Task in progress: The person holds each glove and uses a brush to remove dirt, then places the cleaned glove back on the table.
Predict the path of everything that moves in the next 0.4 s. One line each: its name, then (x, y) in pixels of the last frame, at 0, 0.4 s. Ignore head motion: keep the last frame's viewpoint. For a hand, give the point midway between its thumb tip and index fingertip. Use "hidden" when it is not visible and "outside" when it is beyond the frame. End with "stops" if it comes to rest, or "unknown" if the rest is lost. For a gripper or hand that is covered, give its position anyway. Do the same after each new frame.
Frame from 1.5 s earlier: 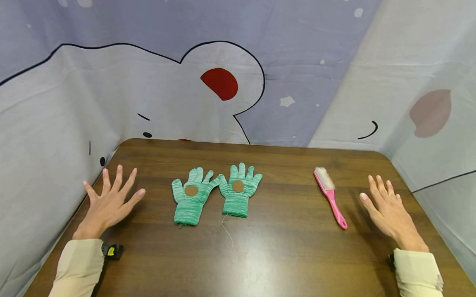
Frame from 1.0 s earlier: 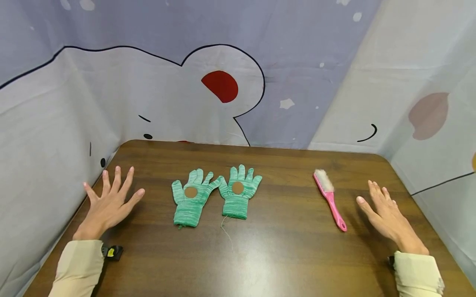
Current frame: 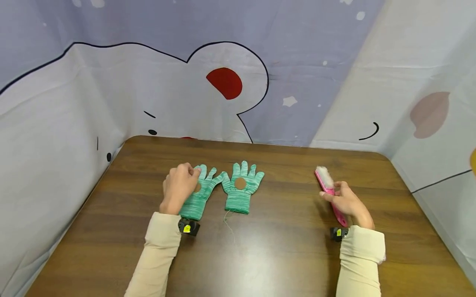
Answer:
left hand: (200, 175) (231, 195)

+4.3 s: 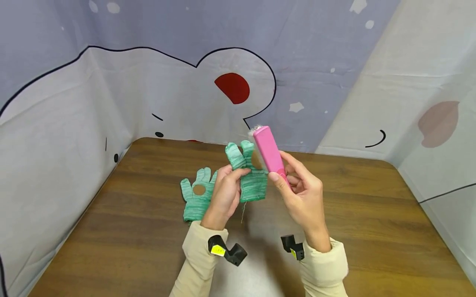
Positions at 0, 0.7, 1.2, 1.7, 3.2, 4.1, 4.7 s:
pink brush with white bristles: (277, 169) (275, 167) (295, 163) (269, 170) (271, 168) (265, 169) (277, 166)
right hand: (275, 165) (273, 164) (292, 159) (266, 166) (267, 166) (262, 165) (274, 163)

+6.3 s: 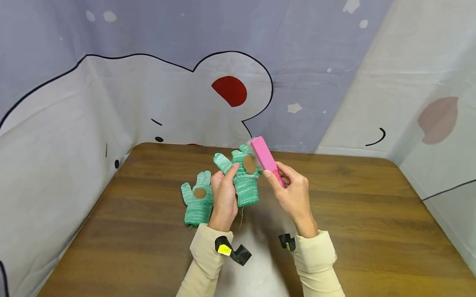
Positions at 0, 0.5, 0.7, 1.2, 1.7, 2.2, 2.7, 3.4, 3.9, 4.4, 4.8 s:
green knit glove: (245, 174) (248, 180) (247, 180) (237, 177) (235, 176) (246, 182) (237, 181) (230, 178) (243, 179) (244, 182) (234, 177)
pink brush with white bristles: (272, 170) (266, 169) (261, 172) (256, 173) (260, 173) (265, 171) (257, 174) (258, 174) (271, 167) (260, 173) (257, 175)
left hand: (238, 168) (246, 168) (246, 166) (234, 166) (230, 165) (244, 174) (238, 166) (228, 165) (241, 170) (243, 168) (232, 162)
right hand: (268, 167) (264, 167) (257, 168) (253, 170) (257, 169) (262, 167) (255, 170) (256, 170) (269, 162) (257, 167) (253, 170)

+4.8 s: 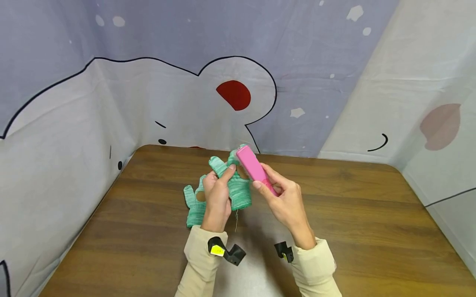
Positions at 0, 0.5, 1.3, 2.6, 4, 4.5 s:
green knit glove: (237, 180) (240, 176) (248, 187) (244, 182) (241, 171) (243, 173)
pink brush with white bristles: (260, 178) (279, 176) (265, 176) (267, 177) (259, 177) (266, 176)
left hand: (235, 164) (237, 166) (251, 177) (251, 171) (242, 163) (242, 163)
right hand: (257, 173) (273, 173) (263, 172) (265, 173) (256, 174) (262, 172)

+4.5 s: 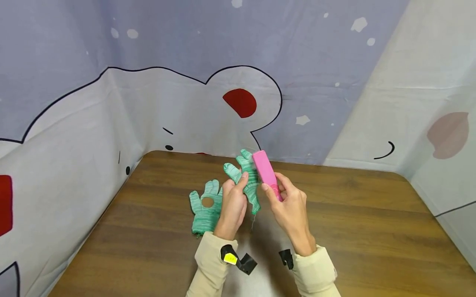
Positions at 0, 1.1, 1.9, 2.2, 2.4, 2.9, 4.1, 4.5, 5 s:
green knit glove: (248, 180) (247, 184) (251, 183) (253, 181) (253, 182) (250, 189) (250, 190) (248, 191) (243, 190)
pink brush with white bristles: (271, 183) (261, 185) (271, 181) (274, 181) (275, 181) (267, 184) (274, 180) (269, 185) (264, 189)
left hand: (248, 169) (243, 171) (243, 175) (245, 175) (245, 174) (250, 174) (249, 184) (252, 182) (234, 183)
right hand: (267, 179) (258, 182) (269, 178) (272, 178) (273, 179) (266, 182) (272, 178) (265, 182) (262, 189)

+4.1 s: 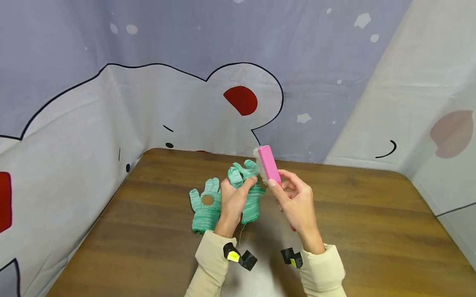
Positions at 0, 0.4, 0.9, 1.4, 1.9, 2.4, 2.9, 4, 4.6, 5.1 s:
green knit glove: (250, 188) (248, 190) (243, 188) (250, 188) (249, 184) (236, 185) (224, 180) (234, 184) (236, 182) (229, 181)
pink brush with white bristles: (274, 178) (269, 183) (264, 187) (275, 182) (273, 179) (256, 189) (251, 194) (257, 190) (261, 186) (256, 190)
left hand: (249, 182) (252, 180) (234, 181) (245, 179) (253, 176) (233, 175) (215, 173) (226, 174) (231, 170) (220, 166)
right hand: (272, 177) (265, 181) (262, 188) (270, 178) (269, 178) (253, 191) (250, 198) (254, 193) (259, 189) (253, 191)

